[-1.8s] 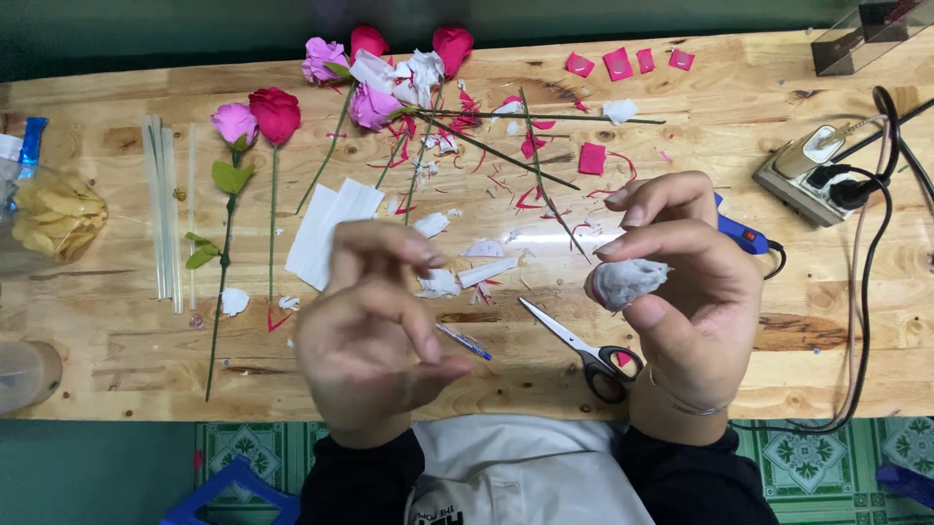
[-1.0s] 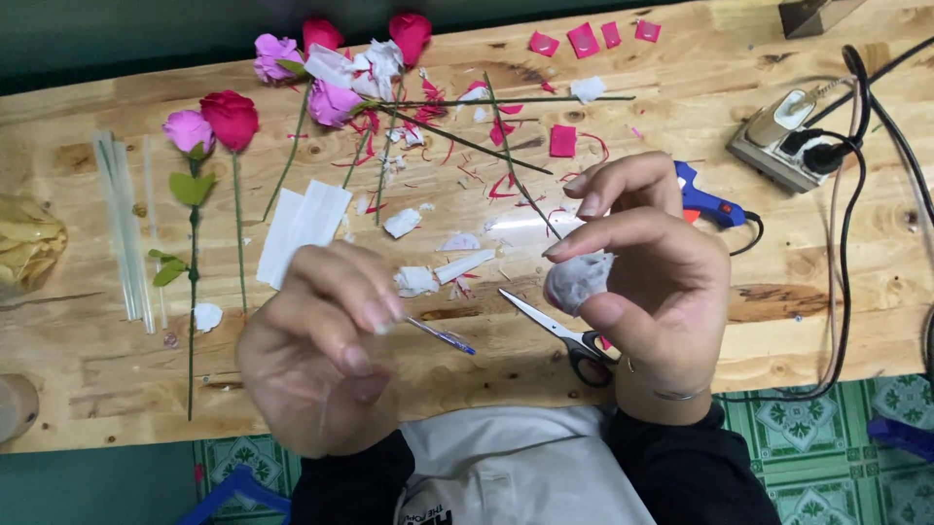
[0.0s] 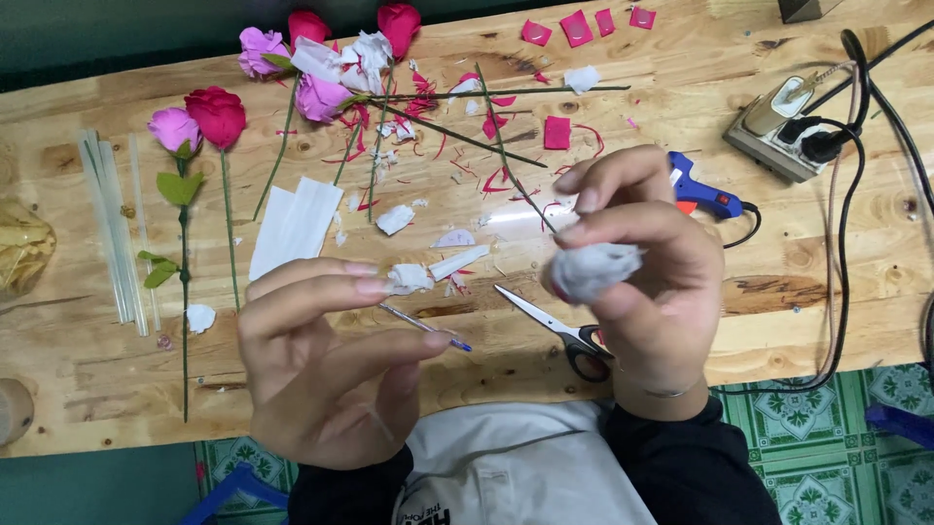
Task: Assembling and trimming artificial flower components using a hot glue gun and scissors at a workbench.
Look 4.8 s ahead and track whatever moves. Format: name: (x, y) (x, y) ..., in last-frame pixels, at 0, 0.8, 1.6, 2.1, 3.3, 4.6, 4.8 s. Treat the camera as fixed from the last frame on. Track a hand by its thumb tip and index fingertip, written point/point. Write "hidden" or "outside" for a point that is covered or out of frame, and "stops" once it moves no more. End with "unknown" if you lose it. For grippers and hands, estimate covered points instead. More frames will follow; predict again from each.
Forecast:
white tissue-wrapped flower bud: (591, 271) (589, 292) (514, 307) (506, 297) (707, 256) (785, 269) (785, 269)
left hand: (406, 349)/(438, 338) (424, 350)/(450, 341) (446, 328)/(493, 312) (435, 303)/(491, 295) (428, 263)/(431, 259) (478, 266)/(495, 250) (488, 261)/(495, 252)
right hand: (606, 295)/(571, 248) (598, 317)/(577, 251) (513, 325)/(517, 267) (489, 311)/(514, 273) (688, 259)/(737, 243) (769, 274)/(816, 261) (770, 269)/(821, 256)

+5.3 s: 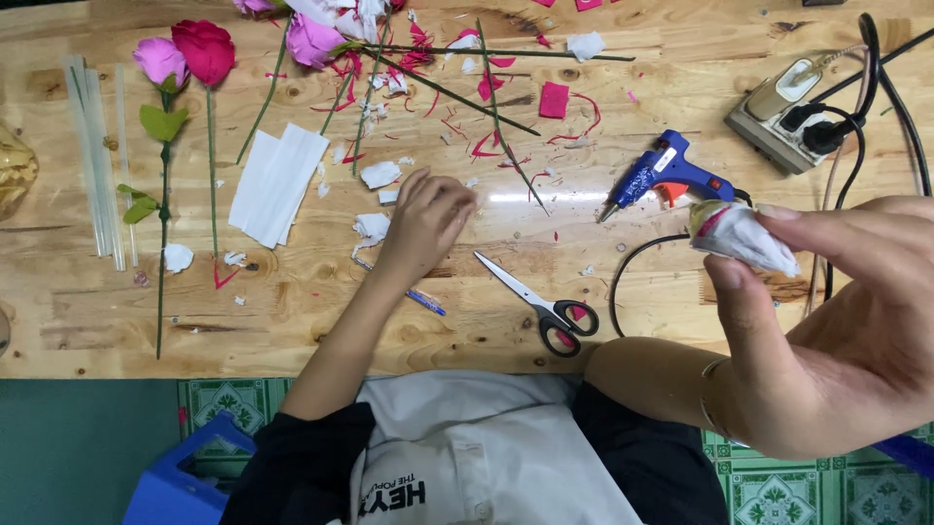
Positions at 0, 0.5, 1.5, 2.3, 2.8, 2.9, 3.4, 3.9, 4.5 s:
white tissue-wrapped flower bud: (738, 235) (743, 242) (700, 233) (686, 231) (691, 230) (691, 230) (692, 231) (682, 226) (697, 228)
right hand: (726, 242)/(783, 233) (726, 250)/(787, 233) (683, 239)/(736, 224) (670, 246)/(720, 220) (674, 243)/(722, 218) (674, 243)/(724, 220) (674, 243)/(723, 220) (667, 236)/(711, 214) (683, 242)/(731, 216)

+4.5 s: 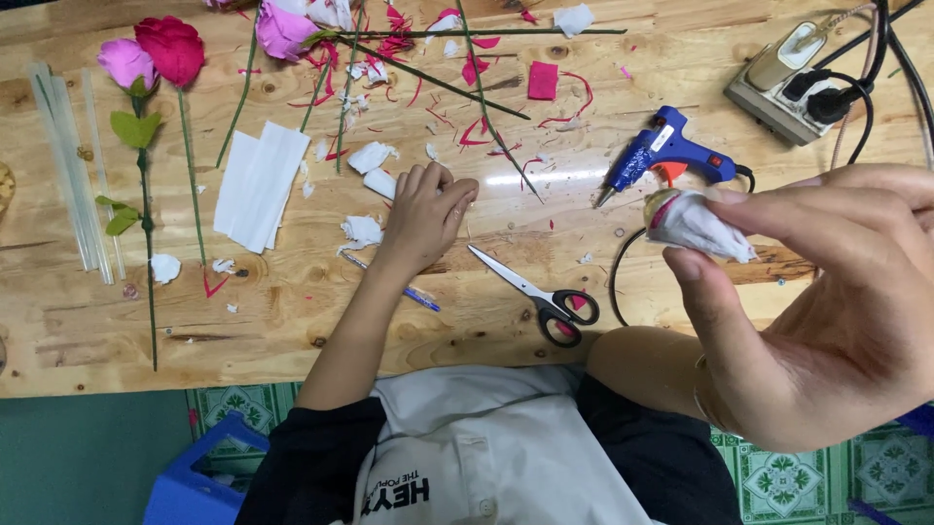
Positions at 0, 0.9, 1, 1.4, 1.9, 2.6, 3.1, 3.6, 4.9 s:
white tissue-wrapped flower bud: (695, 225) (700, 231) (699, 231) (696, 234) (667, 232) (644, 220) (653, 221) (646, 214) (591, 282)
right hand: (681, 240)/(732, 211) (687, 245)/(742, 217) (687, 246)/(739, 217) (684, 249)/(733, 220) (647, 245)/(701, 214) (628, 233)/(680, 206) (636, 233)/(683, 206) (636, 232)/(679, 200) (598, 299)/(602, 241)

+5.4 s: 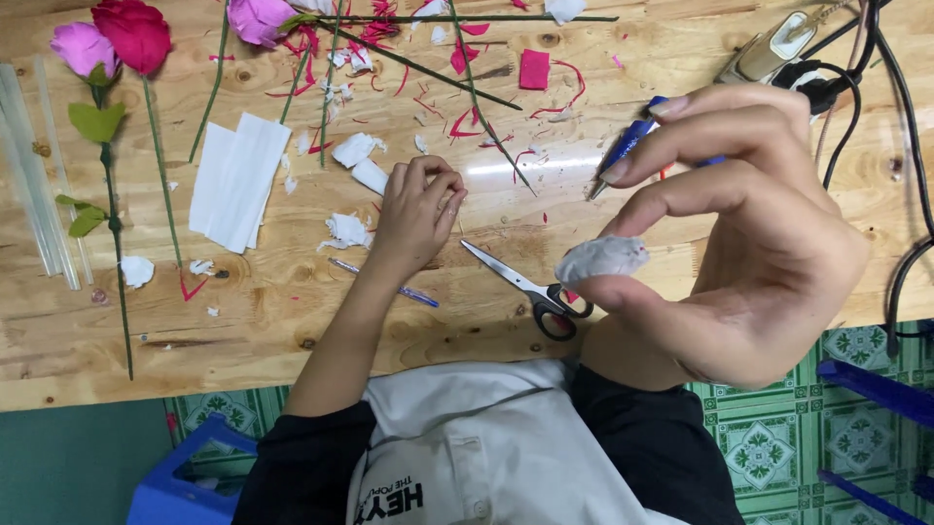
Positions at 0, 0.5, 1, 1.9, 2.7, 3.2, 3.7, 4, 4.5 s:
white tissue-wrapped flower bud: (600, 261) (590, 255) (579, 260) (600, 269) (609, 257) (639, 242) (608, 263) (604, 291) (609, 292)
left hand: (460, 195)/(457, 187) (460, 197)/(458, 188) (459, 197)/(457, 188) (461, 196)/(459, 187) (461, 196)/(457, 188) (459, 198)/(457, 189) (433, 177)/(440, 166) (494, 328)/(502, 226) (542, 326)/(528, 297)
right hand: (583, 283)/(626, 229) (570, 278)/(618, 224) (559, 279)/(604, 224) (604, 284)/(623, 228) (644, 287)/(658, 221) (649, 255)/(706, 215) (637, 281)/(660, 226) (630, 307)/(651, 253) (631, 309)/(659, 258)

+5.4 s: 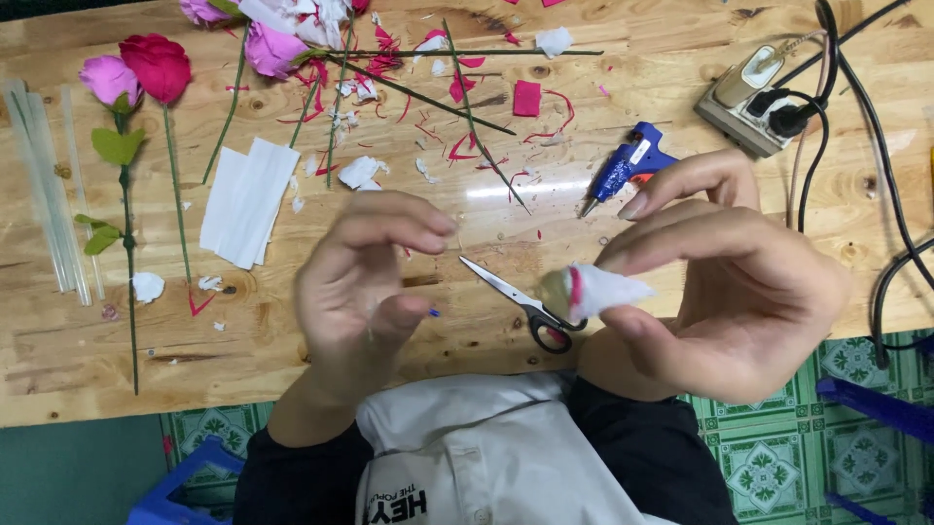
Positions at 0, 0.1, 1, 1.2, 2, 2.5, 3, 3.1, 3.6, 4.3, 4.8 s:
white tissue-wrapped flower bud: (588, 292) (561, 270) (550, 331) (532, 318) (437, 259) (437, 248) (497, 294) (498, 288) (504, 290) (506, 286) (495, 282)
black-handled scissors: (525, 303) (525, 303) (525, 303) (525, 303) (548, 316) (748, 342) (688, 334) (688, 332) (679, 333) (690, 318) (666, 323)
left hand: (420, 300)/(437, 246) (440, 285)/(435, 243) (523, 364)/(550, 320) (516, 352)/(553, 301) (421, 295)/(445, 214) (430, 285)/(440, 193) (483, 333)/(499, 240) (487, 331)/(499, 235) (492, 332)/(511, 240) (494, 326)/(512, 235) (480, 318)/(499, 232)
right hand: (601, 304)/(624, 259) (571, 287)/(594, 244) (549, 359)/(557, 328) (615, 353)/(615, 311) (574, 345)/(588, 326) (764, 447)/(779, 311) (749, 422)/(719, 280) (751, 418)/(716, 278) (751, 415)/(706, 285) (776, 379)/(717, 279) (721, 404)/(693, 281)

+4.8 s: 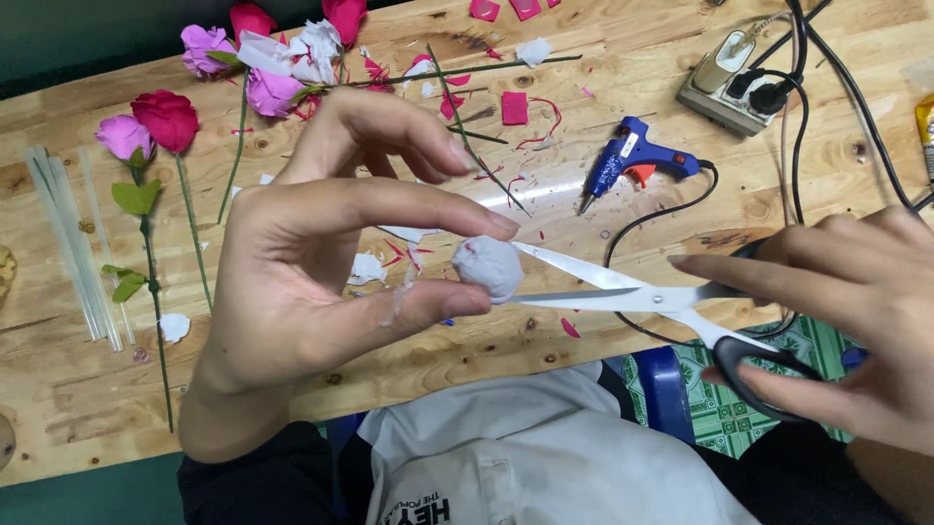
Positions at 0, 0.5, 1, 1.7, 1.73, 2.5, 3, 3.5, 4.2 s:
white tissue-wrapped flower bud: (487, 268) (386, 245) (533, 333) (545, 320) (545, 320) (542, 313) (518, 301) (469, 295) (486, 327)
black-handled scissors: (661, 299) (541, 279) (645, 335) (641, 321) (640, 321) (637, 315) (592, 290) (542, 280) (539, 328)
left hand: (478, 301)/(486, 224) (377, 274)/(382, 203) (527, 378)/(542, 306) (539, 359)/(552, 287) (539, 359)/(552, 287) (529, 350)/(549, 281) (511, 328)/(524, 268) (446, 313)/(470, 268) (473, 338)/(490, 306)
right hand: (724, 370)/(682, 257) (566, 316)/(563, 272) (714, 406)/(676, 285) (727, 377)/(671, 271) (728, 377)/(672, 271) (734, 352)/(676, 276) (630, 344)/(613, 278) (559, 323)/(561, 276) (475, 389)/(477, 294)

